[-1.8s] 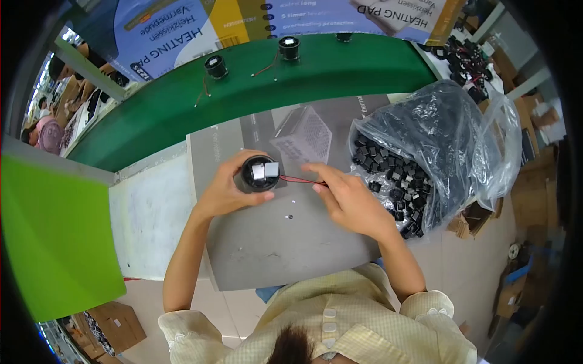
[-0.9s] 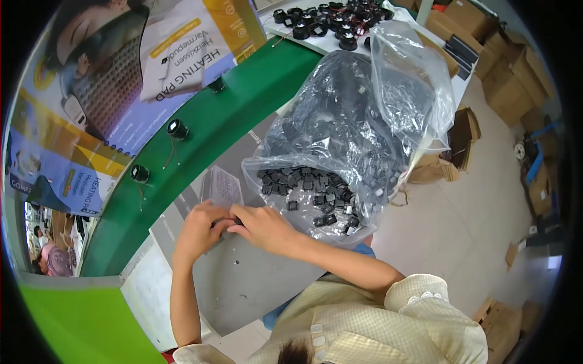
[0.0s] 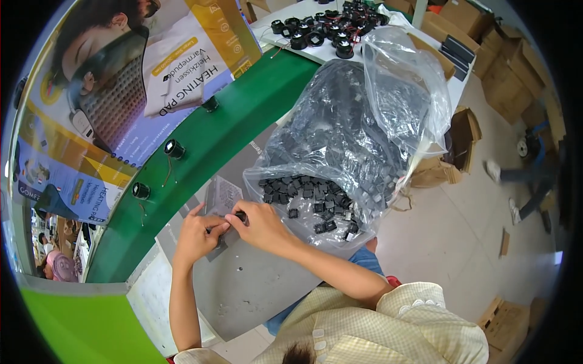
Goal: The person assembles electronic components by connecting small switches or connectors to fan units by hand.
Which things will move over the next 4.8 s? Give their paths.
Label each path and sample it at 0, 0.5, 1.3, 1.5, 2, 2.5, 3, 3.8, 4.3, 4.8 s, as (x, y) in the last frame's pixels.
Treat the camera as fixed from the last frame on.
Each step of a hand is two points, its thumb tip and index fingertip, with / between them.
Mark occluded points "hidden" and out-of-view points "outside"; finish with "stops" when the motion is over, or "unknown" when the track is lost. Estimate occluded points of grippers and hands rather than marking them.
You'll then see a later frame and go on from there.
black round fan unit with wires: (210, 231) (218, 242) (207, 241) (207, 241) (208, 242) (209, 117) (216, 89) (225, 62) (231, 58) hidden
black round fan unit with wires: (141, 191) (141, 191) (141, 191) (141, 191) (121, 209) (142, 193) (150, 199) hidden hidden (156, 213)
small black switch: (240, 217) hidden hidden hidden (252, 223) (264, 99) (253, 62) (260, 58) (266, 56) hidden
left hand: (224, 226)/(226, 226) (218, 229)/(222, 230) (142, 219)/(117, 201) (145, 217)/(116, 199) (140, 202)/(130, 195) (161, 200)/(148, 175) (152, 217)/(142, 203) (145, 231)/(137, 226) (143, 231)/(137, 227) (171, 237)/(162, 228)
right hand: (229, 217)/(234, 213) (225, 227)/(233, 232) (243, 227)/(242, 214) (236, 257)/(212, 216) (208, 253)/(200, 227) (216, 131)/(220, 118) (209, 87)/(208, 73) (229, 75)/(222, 59) (232, 71)/(230, 46) (247, 68)/(248, 56)

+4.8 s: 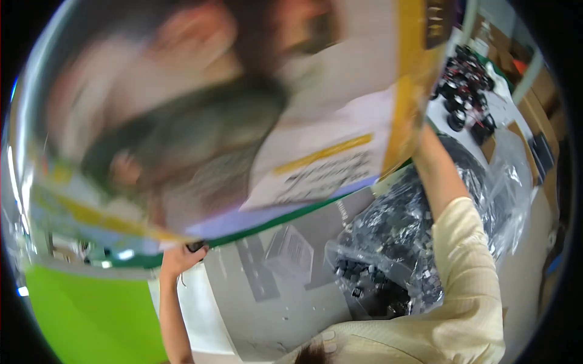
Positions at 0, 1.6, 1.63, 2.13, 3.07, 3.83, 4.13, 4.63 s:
black round fan unit with wires: (195, 246) (184, 333) (184, 335) (203, 356) (233, 342) (215, 333) stops
black round fan unit with wires: hidden (166, 337) (167, 340) outside (302, 342) (289, 338) (282, 336) (272, 333)
black round fan unit with wires: hidden (267, 302) (264, 307) (257, 314) stops
small black switch: hidden hidden hidden hidden hidden hidden (325, 320) (300, 334)
left hand: (201, 255)/(192, 240) (197, 331)/(174, 309) (199, 335)/(174, 311) (222, 355)/(174, 330) (244, 348)/(236, 334) (302, 327)/(286, 321) (295, 333)/(293, 328) (274, 336)/(276, 332)
right hand: (324, 78)/(328, 64) (280, 319)/(249, 305) (275, 320)/(239, 305) (221, 355)/(187, 321) (296, 334)/(299, 317) (347, 302)/(347, 292) (325, 325)/(324, 314) (302, 336)/(295, 329)

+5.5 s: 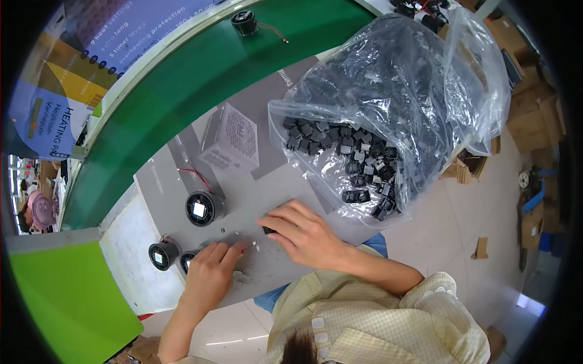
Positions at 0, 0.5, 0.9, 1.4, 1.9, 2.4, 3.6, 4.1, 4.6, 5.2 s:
black round fan unit with wires: (244, 23) (244, 23) (244, 23) (238, 115) (250, 285) hidden (267, 257) (270, 254) (273, 255) (274, 267)
small black switch: hidden (259, 65) (278, 101) (307, 158) (336, 221) (339, 230) (304, 234) (296, 239) (309, 233) (298, 246)
left hand: (235, 260)/(239, 249) (229, 247)/(232, 233) (191, 78)/(187, 62) (233, 50)/(222, 33) (269, 291)/(254, 267) (282, 256)/(280, 250) (301, 244)/(307, 247) (299, 243)/(302, 250) (297, 251)/(284, 226) (301, 268)/(286, 243)
right hand: (273, 238)/(263, 221) (317, 200)/(298, 181) (266, 69)/(274, 40) (292, 120)/(275, 110) (352, 241)/(334, 211) (344, 239)/(331, 221) (324, 237)/(307, 214) (307, 248)/(300, 221) (318, 241)/(309, 220) (314, 254)/(301, 237)

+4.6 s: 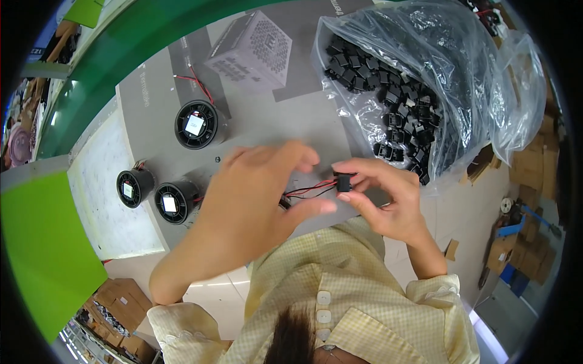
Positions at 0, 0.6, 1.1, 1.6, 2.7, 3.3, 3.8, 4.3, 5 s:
black round fan unit with wires: (283, 203) (279, 219) (276, 232) (280, 246) (119, 47) (98, 57) stops
small black switch: (343, 182) (316, 198) (308, 216) hidden hidden hidden hidden hidden hidden
small black switch: hidden hidden hidden hidden hidden hidden hidden (306, 151) (273, 163)
left hand: (314, 203)/(306, 167) (311, 225)/(301, 190) (285, 256)/(276, 198) (298, 272)/(288, 202) (128, 47)/(111, 42) (194, 236)/(185, 194) (217, 206)/(214, 198) (261, 196)/(265, 186) (259, 179)/(261, 183)
right hand: (338, 195)/(336, 166) (326, 210)/(317, 186) (315, 229)/(306, 201) (320, 240)/(311, 224) (387, 122)/(388, 103) (394, 119)/(398, 100) (379, 99)/(390, 86) (301, 171)/(297, 134) (279, 181)/(277, 147)

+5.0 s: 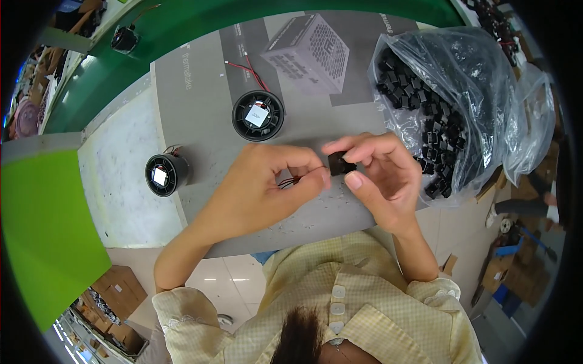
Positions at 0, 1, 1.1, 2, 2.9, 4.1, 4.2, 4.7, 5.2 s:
black round fan unit with wires: hidden hidden hidden hidden hidden (262, 222) (260, 218) (127, 42) (116, 56)
small black switch: (341, 163) (335, 165) (334, 170) (332, 164) (302, 187) (293, 208) (292, 205) hidden hidden
left hand: (318, 177)/(316, 181) (311, 185)/(312, 196) (306, 184)/(307, 192) (312, 171)/(312, 191) (285, 215)/(282, 189) (287, 252)/(262, 183) (284, 245)/(261, 174) (142, 48)/(123, 41) outside
right hand: (343, 180)/(348, 149) (345, 177)/(326, 141) (342, 178)/(324, 149) (333, 181)/(336, 145) (311, 198)/(296, 167) (304, 214)/(294, 199) (304, 210)/(293, 191) (423, 129)/(431, 106) (428, 131)/(432, 110)

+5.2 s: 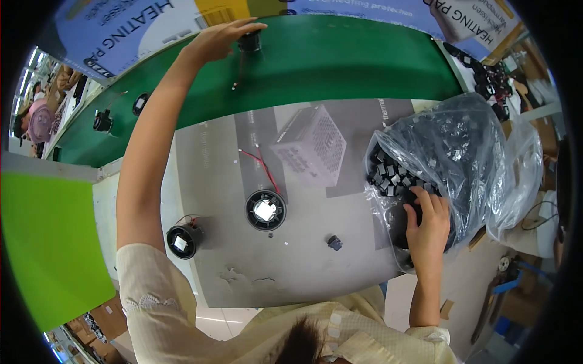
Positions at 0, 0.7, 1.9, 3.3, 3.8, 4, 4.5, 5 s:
black round fan unit with wires: (249, 40) (205, 285) hidden hidden (260, 280) (262, 276) hidden hidden
small black switch: hidden (387, 225) (327, 249) (315, 267) (312, 270) (310, 274) (315, 269) (316, 265)
left hand: (223, 49)/(251, 25) (216, 298)/(186, 260) (302, 271)/(305, 262) (298, 275)/(299, 278) (296, 274)/(293, 271) (301, 277)/(295, 277) (301, 272)/(297, 269) (300, 269)/(299, 267)
right hand: (412, 207)/(417, 189) (382, 231)/(386, 213) (333, 260)/(323, 231) (315, 272)/(311, 254) (311, 275)/(309, 258) (309, 277)/(307, 261) (315, 274)/(315, 257) (312, 273)/(313, 256)

